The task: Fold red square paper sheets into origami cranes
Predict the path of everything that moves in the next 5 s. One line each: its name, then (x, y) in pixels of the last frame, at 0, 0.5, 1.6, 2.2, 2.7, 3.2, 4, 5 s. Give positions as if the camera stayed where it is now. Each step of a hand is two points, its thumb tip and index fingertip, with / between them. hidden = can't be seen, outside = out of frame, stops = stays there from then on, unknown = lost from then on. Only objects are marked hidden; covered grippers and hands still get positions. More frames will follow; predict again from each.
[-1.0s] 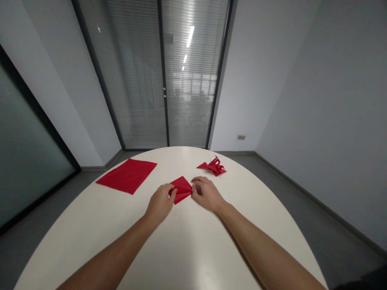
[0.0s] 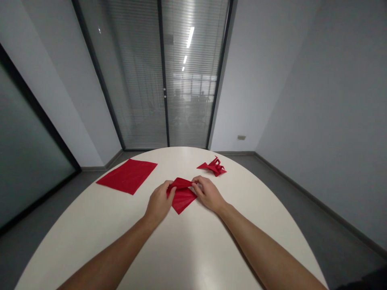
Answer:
right hand: (193, 185)/(191, 185) (194, 182)/(192, 180) (198, 178)/(198, 178) (199, 178)/(197, 178) (199, 178)/(199, 172) (198, 179)/(196, 176) (197, 180)/(195, 174) (191, 191)/(186, 189)

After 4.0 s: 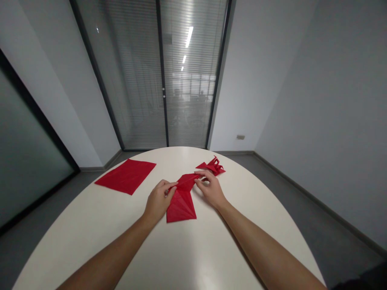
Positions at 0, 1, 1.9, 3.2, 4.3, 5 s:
partly folded red paper sheet: (183, 198) (182, 200) (184, 182) (180, 195) (182, 188) (184, 189)
left hand: (175, 186)/(179, 184) (171, 189)/(176, 188) (172, 188)/(180, 187) (170, 189)/(173, 188) (175, 196)/(180, 187) (179, 197)/(183, 191)
right hand: (196, 180)/(194, 174) (190, 190)/(185, 189) (197, 184)/(193, 186) (186, 195)/(184, 191) (187, 199)/(184, 195) (191, 189)/(188, 178)

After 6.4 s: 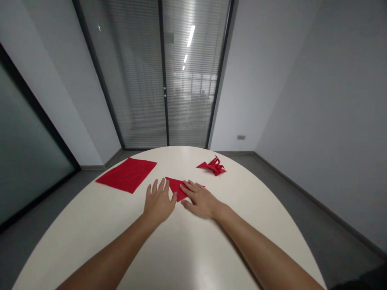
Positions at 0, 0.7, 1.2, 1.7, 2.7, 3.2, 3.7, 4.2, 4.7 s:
left hand: (174, 192)/(168, 181) (175, 193)/(168, 181) (182, 197)/(183, 183) (176, 193)/(171, 182) (180, 197)/(183, 190) (166, 191)/(175, 187) (178, 193)/(181, 190) (179, 198)/(182, 187) (181, 197)/(182, 190)
right hand: (182, 202)/(180, 186) (185, 199)/(180, 186) (185, 199)/(181, 185) (189, 193)/(189, 180) (185, 189)/(183, 191) (188, 189)/(185, 192) (193, 197)/(181, 194) (193, 194)/(184, 185) (191, 193)/(184, 186)

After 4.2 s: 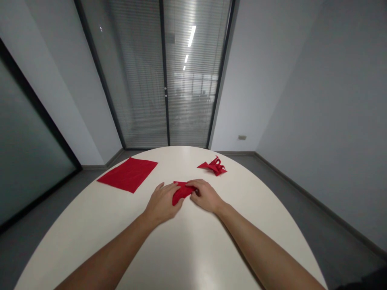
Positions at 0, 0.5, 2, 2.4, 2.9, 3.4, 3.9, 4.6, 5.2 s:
left hand: (180, 198)/(183, 187) (182, 197)/(183, 190) (175, 195)/(180, 192) (175, 191)/(180, 187) (172, 186)/(175, 178) (169, 186)/(172, 180) (170, 185)/(176, 182) (180, 200)/(186, 189) (182, 197)/(187, 188)
right hand: (194, 194)/(185, 186) (192, 194)/(185, 186) (187, 192)/(188, 192) (188, 195)/(186, 188) (192, 187)/(190, 174) (192, 191)/(183, 179) (193, 195)/(181, 186) (191, 190)/(183, 185) (190, 196)/(185, 189)

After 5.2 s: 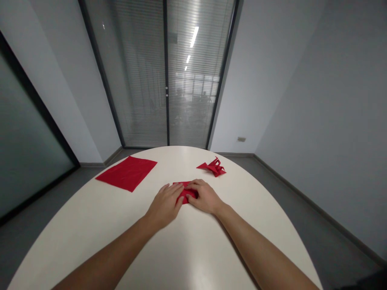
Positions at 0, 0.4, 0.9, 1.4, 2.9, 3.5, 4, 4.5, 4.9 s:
left hand: (181, 197)/(186, 188) (174, 194)/(179, 186) (179, 197)/(185, 190) (179, 198)/(184, 193) (177, 194)/(180, 195) (175, 192)/(179, 193) (173, 192)/(177, 189) (174, 198)/(184, 196) (178, 202)/(188, 199)

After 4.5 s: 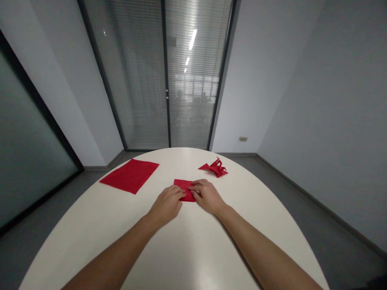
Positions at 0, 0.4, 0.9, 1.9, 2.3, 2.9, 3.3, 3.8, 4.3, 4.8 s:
left hand: (177, 200)/(187, 197) (181, 203)/(190, 201) (182, 203)/(191, 195) (180, 199)/(184, 191) (180, 199)/(183, 191) (181, 199)/(181, 194) (177, 192)/(180, 189) stops
right hand: (193, 191)/(188, 189) (193, 190)/(190, 190) (188, 201)/(185, 190) (192, 195)/(186, 192) (193, 194)/(187, 190) (190, 194)/(187, 194) (192, 191)/(191, 195) (194, 193)/(186, 191) (194, 195)/(184, 193) (194, 197)/(186, 192)

